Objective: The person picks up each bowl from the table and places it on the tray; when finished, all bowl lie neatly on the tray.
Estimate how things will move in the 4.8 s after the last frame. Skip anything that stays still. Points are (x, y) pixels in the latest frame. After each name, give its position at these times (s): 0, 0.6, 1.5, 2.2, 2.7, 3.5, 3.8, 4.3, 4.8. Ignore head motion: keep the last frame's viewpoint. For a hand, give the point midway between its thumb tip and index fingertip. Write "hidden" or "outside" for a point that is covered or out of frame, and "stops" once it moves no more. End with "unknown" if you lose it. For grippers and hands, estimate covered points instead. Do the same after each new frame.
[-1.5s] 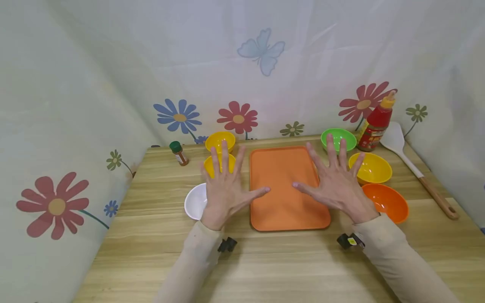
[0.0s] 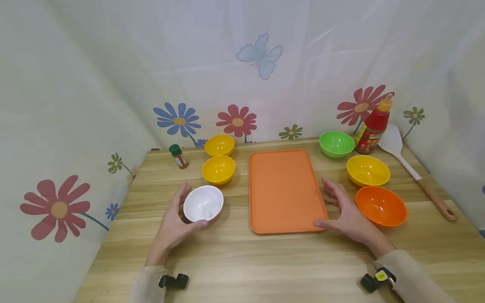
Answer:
white bowl: (203, 205) (204, 205) (205, 205) (216, 181) (237, 157) (280, 130) (290, 130) (294, 140) (299, 150)
left hand: (194, 199) (197, 204) (200, 203) (211, 181) (230, 157) (271, 131) (281, 131) (286, 140) (290, 149)
right hand: (311, 197) (309, 207) stops

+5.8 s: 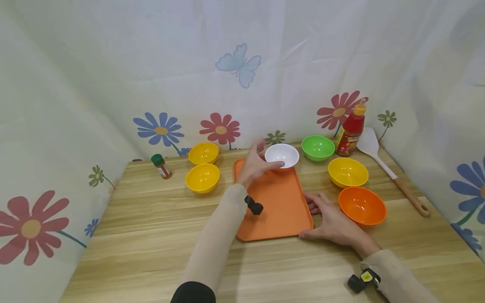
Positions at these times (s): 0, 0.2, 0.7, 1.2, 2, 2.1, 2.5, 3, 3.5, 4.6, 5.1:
small yellow bowl: (203, 178) (203, 178) (203, 178) (203, 178) (203, 178) (203, 178) (203, 178) (201, 178) (200, 178) (218, 156) (234, 150)
left hand: (268, 150) (267, 146) (256, 143) (224, 150) (193, 168) (192, 169) (194, 174) (196, 177) (196, 177) (213, 157) (227, 151)

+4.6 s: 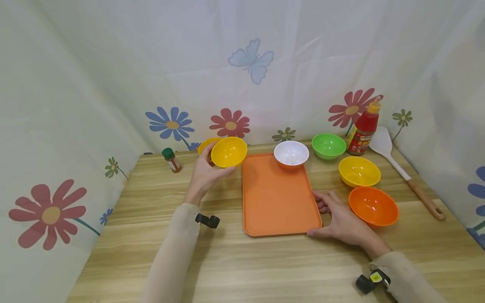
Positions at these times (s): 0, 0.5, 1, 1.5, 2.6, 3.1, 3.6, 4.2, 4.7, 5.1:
small yellow bowl: (229, 152) (244, 146) (252, 148) (257, 153) stops
left hand: (223, 153) (237, 147) (243, 148) (249, 153) (248, 155) (240, 146) (219, 138) (207, 144) (207, 147) (207, 149)

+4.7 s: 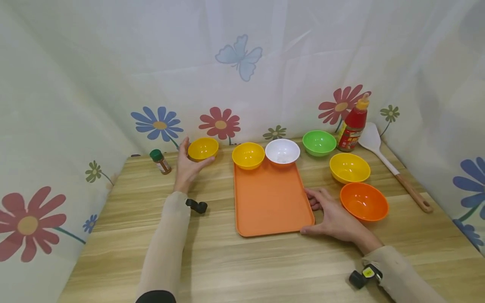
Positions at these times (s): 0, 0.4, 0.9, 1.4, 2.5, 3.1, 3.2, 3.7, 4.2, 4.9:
small yellow bowl: (203, 150) (204, 149) (204, 150) (203, 148) (221, 160) (237, 172) (239, 173) (244, 180) (246, 183) (247, 183)
left hand: (197, 147) (197, 150) (198, 151) (197, 148) (214, 159) (230, 171) (231, 173) (236, 178) (239, 181) (238, 181)

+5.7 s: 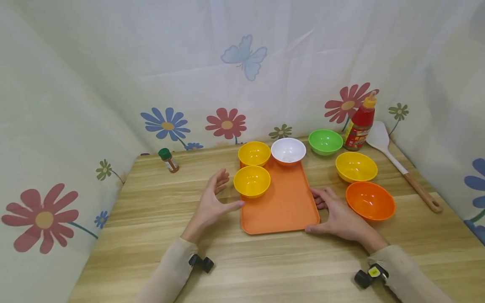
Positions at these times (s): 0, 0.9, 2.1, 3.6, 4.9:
left hand: (230, 183) (242, 212) stops
right hand: (300, 205) (300, 205) (301, 200) (371, 180) (364, 198)

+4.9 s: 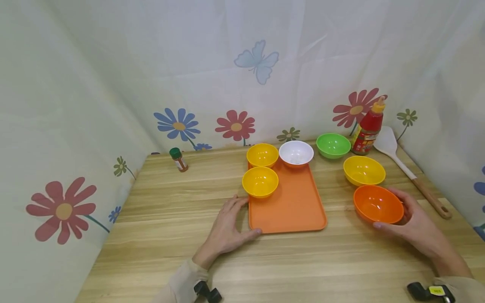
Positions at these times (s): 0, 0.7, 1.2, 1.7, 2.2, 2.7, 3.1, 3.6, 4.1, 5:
orange bowl: (378, 205) (374, 201) (356, 193) (332, 181) (314, 176) (305, 179) stops
right hand: (371, 201) (367, 197) (350, 190) (327, 178) (311, 174) (302, 177) (301, 179) (300, 178) (302, 174) (330, 152)

